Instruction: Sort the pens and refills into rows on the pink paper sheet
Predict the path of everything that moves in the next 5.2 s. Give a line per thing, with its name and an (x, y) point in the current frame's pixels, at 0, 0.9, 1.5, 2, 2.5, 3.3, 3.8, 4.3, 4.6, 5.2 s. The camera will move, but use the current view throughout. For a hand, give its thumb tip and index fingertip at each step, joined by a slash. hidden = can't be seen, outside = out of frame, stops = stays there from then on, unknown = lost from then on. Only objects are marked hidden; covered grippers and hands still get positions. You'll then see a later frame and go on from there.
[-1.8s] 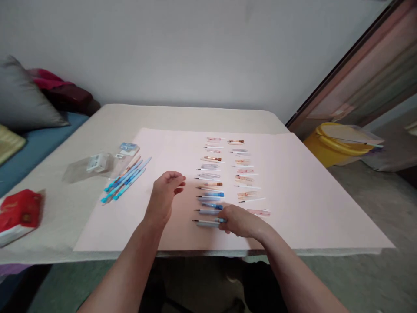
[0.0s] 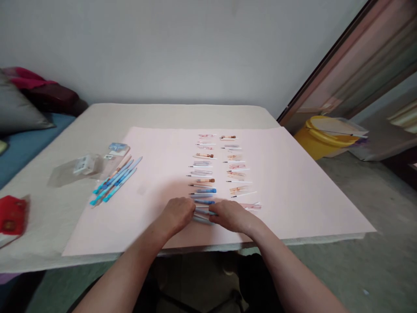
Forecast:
teal pen barrel: (208, 213) (209, 206) (202, 196) (202, 197) (202, 199) (203, 201) (199, 207) (200, 209) (201, 211) (202, 213)
left hand: (192, 210)/(192, 216) (194, 210)/(195, 216) (198, 195)/(197, 195) (197, 194)/(201, 191) (198, 199)/(200, 191) (198, 203)/(202, 196) (184, 203)/(187, 205) (182, 208)/(190, 207) (182, 209)/(189, 207) (187, 212)/(199, 201)
right hand: (212, 217)/(213, 218) (213, 209)/(214, 209) (205, 199)/(200, 201) (203, 199)/(198, 201) (203, 201)/(196, 201) (202, 201)/(195, 199) (207, 209)/(211, 215) (208, 218)/(206, 221) (209, 213)/(206, 214) (207, 213)/(206, 213)

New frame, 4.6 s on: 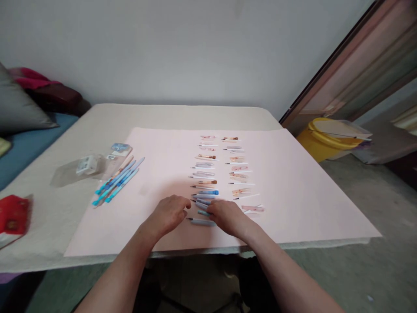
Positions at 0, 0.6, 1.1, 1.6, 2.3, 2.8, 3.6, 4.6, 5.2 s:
left hand: (184, 211)/(191, 209) (189, 214)/(202, 203) (190, 214)/(200, 205) (189, 212)/(197, 205) (195, 211)/(194, 214) (194, 211)/(195, 214) (183, 205)/(183, 211) (196, 208)/(201, 204) (195, 207)/(197, 207)
right hand: (211, 215)/(209, 216) (210, 215)/(208, 215) (213, 213)/(212, 217) (225, 208)/(221, 212) (219, 215)/(216, 216) (220, 214)/(215, 216) (232, 204)/(227, 208) (220, 206)/(215, 204) (218, 206)/(215, 205)

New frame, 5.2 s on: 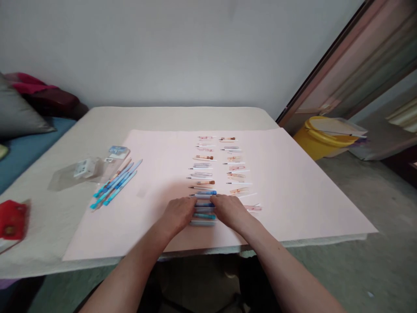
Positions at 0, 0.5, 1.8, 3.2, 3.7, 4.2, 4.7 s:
teal pen barrel: hidden (109, 198) (98, 206) (179, 190) (187, 202) (187, 199) (185, 199)
pale blue pen grip section: hidden (128, 177) hidden (163, 170) (166, 172) (164, 171) (158, 170)
left hand: (193, 208)/(195, 208) (190, 202)/(190, 202) (133, 188)/(132, 188) (172, 175)/(171, 178) (170, 175)/(171, 170) (167, 174)/(169, 170) (165, 172)/(163, 174)
right hand: (216, 206)/(213, 205) (219, 204)/(215, 204) (208, 199)/(210, 201) (185, 195)/(183, 205) (196, 184)/(181, 205) (191, 187)/(182, 197) (190, 188)/(182, 201)

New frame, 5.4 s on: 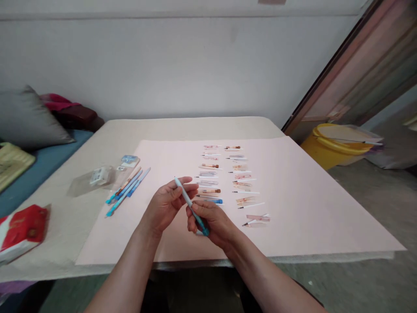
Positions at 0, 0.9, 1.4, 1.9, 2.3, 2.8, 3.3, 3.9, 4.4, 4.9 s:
teal pen barrel: (199, 222) (198, 216) (192, 209) (194, 214) (194, 216) (187, 210) (185, 214) (191, 216) (199, 215) (196, 219)
pale blue pen grip section: (180, 186) (183, 183) (176, 183) (164, 178) (159, 182) (157, 182) (157, 182) (176, 183) (181, 186) (170, 184)
white pen refill with dark tip: hidden hidden hidden (182, 196) (174, 192) (169, 190) (169, 191) (184, 200) (189, 201) (184, 203)
left hand: (183, 186)/(188, 180) (183, 185)/(189, 179) (182, 184)/(178, 187) (169, 177)/(166, 175) (159, 176)/(157, 178) (155, 177)/(151, 177) (154, 176)/(151, 176) (178, 184)/(179, 180) (181, 186)/(181, 182) (169, 182)/(169, 179)
right hand: (194, 203)/(189, 214) (192, 202)/(188, 212) (189, 205)/(187, 217) (188, 207)/(187, 217) (188, 206)/(187, 214) (184, 214)/(180, 206) (182, 219)/(178, 211) (186, 208)/(187, 218) (190, 208)/(192, 213) (189, 214)/(190, 218)

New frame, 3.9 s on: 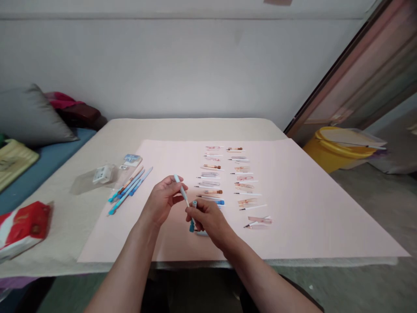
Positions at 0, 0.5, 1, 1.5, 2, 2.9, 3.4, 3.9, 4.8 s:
teal pen barrel: (194, 217) (201, 215) (199, 219) (203, 215) (205, 213) (208, 207) (209, 203) (208, 209) (200, 194)
pale blue pen grip section: (179, 183) (183, 186) (173, 183) (181, 185) (190, 189) (199, 195) (202, 194) (202, 196) (193, 183)
white pen refill with dark tip: (186, 200) (192, 202) (187, 203) (192, 199) (195, 199) (205, 214) (207, 213) (206, 213) (197, 195)
left hand: (181, 184)/(182, 180) (184, 186)/(184, 182) (171, 182)/(172, 179) (181, 184)/(181, 179) (194, 194)/(193, 190) (205, 199)/(204, 194) (209, 204)/(208, 194) (209, 207)/(209, 194) (159, 178)/(157, 175)
right hand: (189, 208)/(190, 218) (193, 209)/(194, 213) (191, 214)/(192, 218) (196, 208)/(196, 213) (199, 206)/(201, 213) (203, 196)/(207, 204) (206, 194)/(212, 200) (199, 200)/(203, 205) (192, 186)/(202, 190)

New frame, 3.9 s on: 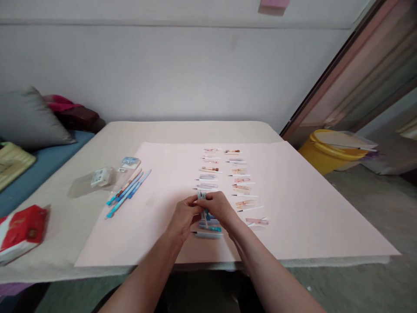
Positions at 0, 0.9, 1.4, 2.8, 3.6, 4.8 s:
teal pen barrel: (207, 211) (198, 196) (191, 152) (178, 170) (175, 181) hidden
pale blue pen grip section: (200, 198) (192, 185) (183, 150) (170, 165) (166, 181) (166, 181)
white pen refill with dark tip: (205, 215) (195, 197) hidden (178, 173) (172, 186) (171, 184)
left hand: (207, 209)/(207, 195) (157, 180)/(156, 177) (161, 180)/(160, 175) (168, 180)/(167, 176) stops
right hand: (198, 202)/(201, 207) (191, 188)/(200, 192) (187, 154)/(189, 150) (169, 169)/(173, 168) (169, 176)/(174, 178) unknown

